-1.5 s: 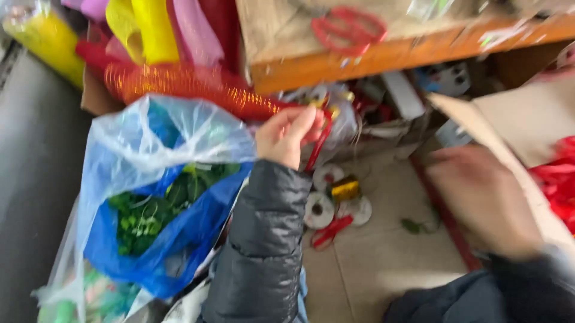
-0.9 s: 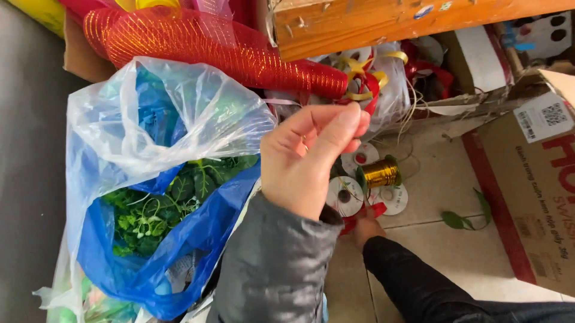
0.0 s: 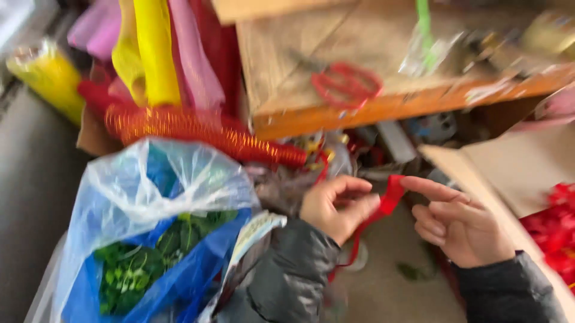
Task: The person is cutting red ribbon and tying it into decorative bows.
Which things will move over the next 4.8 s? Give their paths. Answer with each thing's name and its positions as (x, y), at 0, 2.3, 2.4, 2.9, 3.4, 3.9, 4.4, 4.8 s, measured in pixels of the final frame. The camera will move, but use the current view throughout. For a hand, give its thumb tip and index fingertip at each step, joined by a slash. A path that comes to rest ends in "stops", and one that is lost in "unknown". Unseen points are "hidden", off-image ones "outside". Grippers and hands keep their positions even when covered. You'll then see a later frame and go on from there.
red satin ribbon: (388, 199) (317, 205) (318, 203) (316, 204) (317, 203) (316, 203) (313, 194) (322, 183)
clear glass with green straw: (425, 52) hidden hidden hidden hidden (510, 175) (429, 52) (428, 52)
left hand: (375, 197)/(370, 190) (330, 169)/(325, 169) (330, 171)/(325, 170) (329, 174)/(325, 172) (326, 172)/(326, 169) (323, 175)/(327, 172) (318, 173)/(319, 166) (322, 175)/(317, 154)

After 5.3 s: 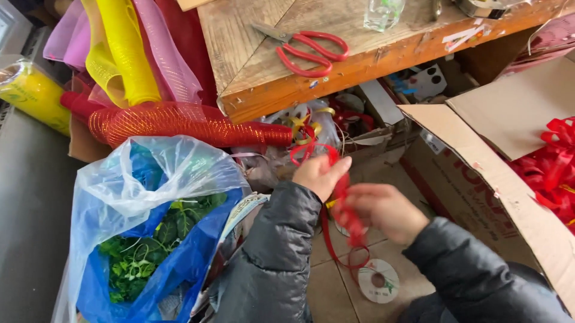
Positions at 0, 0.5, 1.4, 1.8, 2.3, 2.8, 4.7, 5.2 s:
red satin ribbon: (342, 193) (361, 202) (373, 187) (368, 180) (358, 176) (363, 172) (354, 170) (352, 170)
left hand: (345, 161)/(330, 162) (376, 194)/(374, 188) (367, 201)/(363, 186) (369, 193)/(364, 188) (362, 181)/(361, 183) (365, 180)/(363, 180) (344, 187)/(342, 180) (353, 183)/(350, 176)
right hand: (353, 190)/(347, 184) (395, 169)/(392, 158) (391, 165)/(380, 169) (374, 181)/(375, 150) (521, 181)/(522, 169) (544, 190)/(544, 189) (368, 185)/(367, 180) (369, 181)/(367, 183)

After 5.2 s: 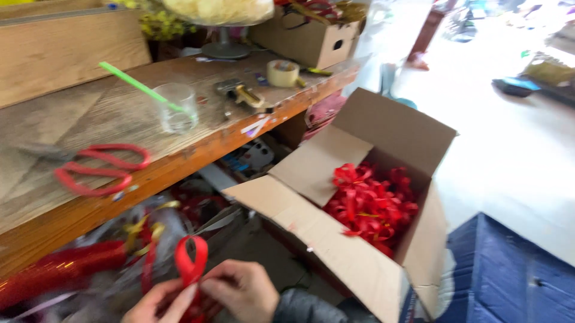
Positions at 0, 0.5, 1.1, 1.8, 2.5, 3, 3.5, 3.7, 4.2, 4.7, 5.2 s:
red satin ribbon: (190, 274) (198, 272) (198, 280) (210, 277) (219, 274) (287, 227) outside outside outside outside (212, 302)
left hand: (198, 286)/(196, 277) (199, 282)/(200, 277) (195, 280)/(199, 277) (200, 283)/(208, 274) (215, 286)/(217, 284) (181, 313)/outside (189, 254)/(178, 259) (227, 293)/outside outside/(257, 322) (251, 321)/(245, 316) (190, 284)/(183, 272)
right hand: (206, 282)/(206, 284) (214, 280)/(209, 285) (215, 275)/(209, 280) (224, 276)/(214, 277) (225, 275)/(221, 268) (341, 168)/(343, 167) outside outside outside outside (213, 297)/(211, 293)

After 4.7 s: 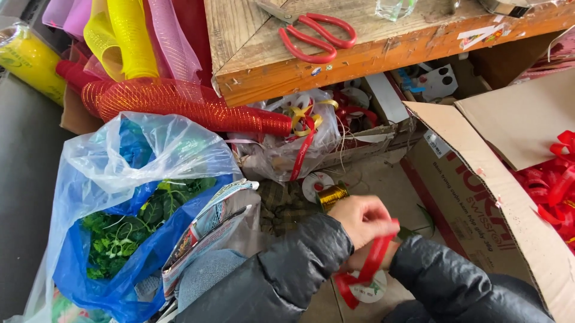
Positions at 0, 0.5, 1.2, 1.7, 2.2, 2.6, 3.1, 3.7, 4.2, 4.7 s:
red satin ribbon: (370, 262) (366, 196) (378, 193) (379, 192) (374, 189) (373, 187) (392, 195) (385, 185) (379, 182) (385, 183)
left hand: (397, 230)/(389, 224) (359, 170)/(354, 159) (368, 195)/(362, 165) (372, 196)/(366, 165) (364, 192)/(362, 164) (373, 198)/(371, 165) (366, 205)/(363, 165) (357, 187)/(350, 175) (359, 191)/(364, 176) (364, 192)/(364, 168)
right hand: (342, 270)/(336, 261) (364, 193)/(362, 189) (384, 185)/(379, 184) (387, 183)/(381, 182) (376, 182)/(371, 182) (369, 186)/(365, 178) (386, 196)/(382, 203) (387, 193)/(378, 197) (374, 192)/(368, 184) (374, 186)/(372, 179)

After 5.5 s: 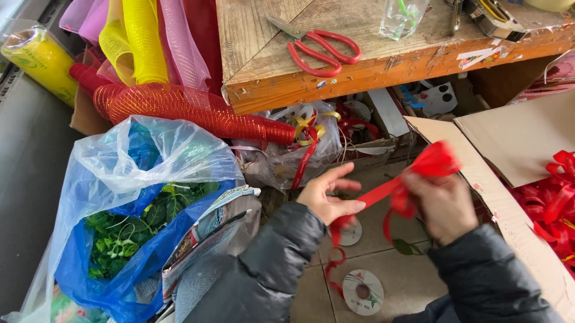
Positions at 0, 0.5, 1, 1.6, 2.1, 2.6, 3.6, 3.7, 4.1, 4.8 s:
red satin ribbon: (415, 179) (378, 183) (372, 238) (373, 196) (388, 196) (388, 194) (379, 205) (382, 204) (400, 206) (392, 198)
white ribbon spool: (362, 292) (339, 260) (326, 260) stops
left hand: (362, 205)/(354, 165) (366, 151)/(378, 121) (365, 194)/(353, 223) (348, 173)/(337, 166) (360, 198)/(355, 177) (365, 203)/(360, 178) (362, 208)/(371, 186) (362, 208)/(372, 181) (371, 210)/(359, 192) (355, 194)/(356, 187)
right hand: (402, 177)/(403, 176) (386, 201)/(382, 201) (357, 256)/(357, 252) (364, 199)/(361, 196) (379, 195)/(376, 189) (382, 189)/(379, 186) (361, 199)/(362, 190) (368, 200)/(368, 190) (386, 206)/(384, 196) (385, 199)/(377, 201)

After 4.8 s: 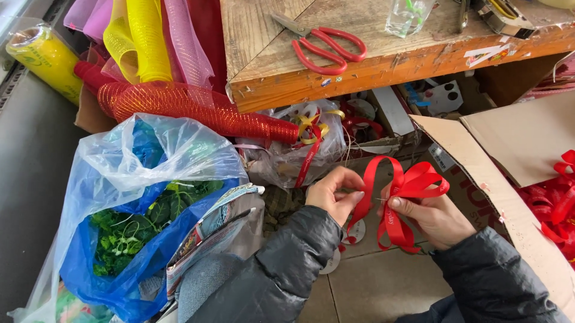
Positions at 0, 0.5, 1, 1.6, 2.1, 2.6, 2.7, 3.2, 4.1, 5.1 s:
red satin ribbon: (398, 197) (396, 194) (393, 193) (389, 198) (436, 176) (481, 178) (395, 227) (368, 245) (393, 199) (385, 197)
left hand: (361, 193)/(362, 186) (361, 203)/(370, 184) (363, 202)/(369, 179) (373, 208)/(373, 185) (350, 205)/(359, 185) (343, 125)/(367, 131) (365, 100)/(391, 102) (375, 217)/(371, 242) (358, 195)/(355, 180) (364, 201)/(363, 176)
right hand: (391, 199)/(382, 201) (385, 200)/(383, 194) (375, 200)/(375, 194) (371, 205)/(372, 192) (431, 191)/(432, 177) (499, 158)/(482, 158) (402, 228)/(389, 224) (358, 253)/(354, 241) (379, 202)/(376, 187) (376, 196)/(374, 186)

